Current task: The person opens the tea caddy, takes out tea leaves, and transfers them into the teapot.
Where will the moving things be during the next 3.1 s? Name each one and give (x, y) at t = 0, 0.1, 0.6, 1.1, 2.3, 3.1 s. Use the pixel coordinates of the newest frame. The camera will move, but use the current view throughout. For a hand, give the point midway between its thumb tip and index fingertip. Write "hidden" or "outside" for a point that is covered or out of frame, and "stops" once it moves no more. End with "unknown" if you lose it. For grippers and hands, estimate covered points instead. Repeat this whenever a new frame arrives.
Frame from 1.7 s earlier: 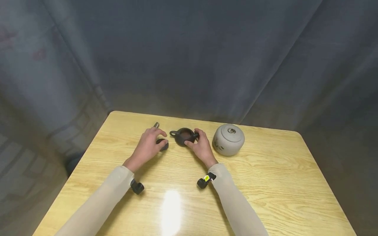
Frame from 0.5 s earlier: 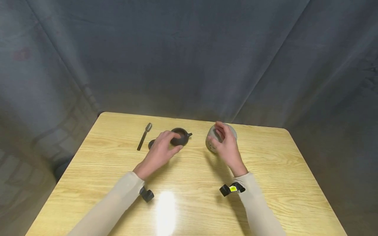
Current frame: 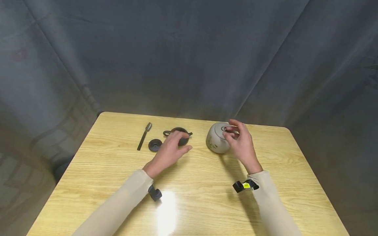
left hand: (192, 142) (194, 143) (207, 143) (215, 138) (224, 133) (224, 132)

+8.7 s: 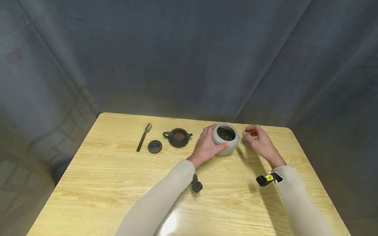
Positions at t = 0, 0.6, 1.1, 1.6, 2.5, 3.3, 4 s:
dark long-handled tea scoop: (144, 136) (144, 136) (144, 136) (144, 136) (144, 136) (140, 135) (136, 121)
left hand: (225, 134) (222, 136) (214, 145) (188, 144) (138, 145) (133, 145) (124, 120)
right hand: (249, 131) (232, 133) stops

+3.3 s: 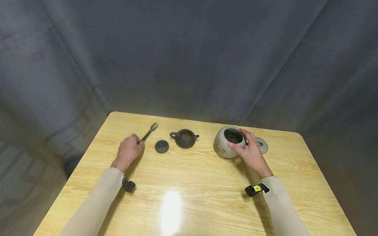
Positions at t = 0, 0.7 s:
dark long-handled tea scoop: (148, 134) (144, 121)
left hand: (141, 144) (133, 119)

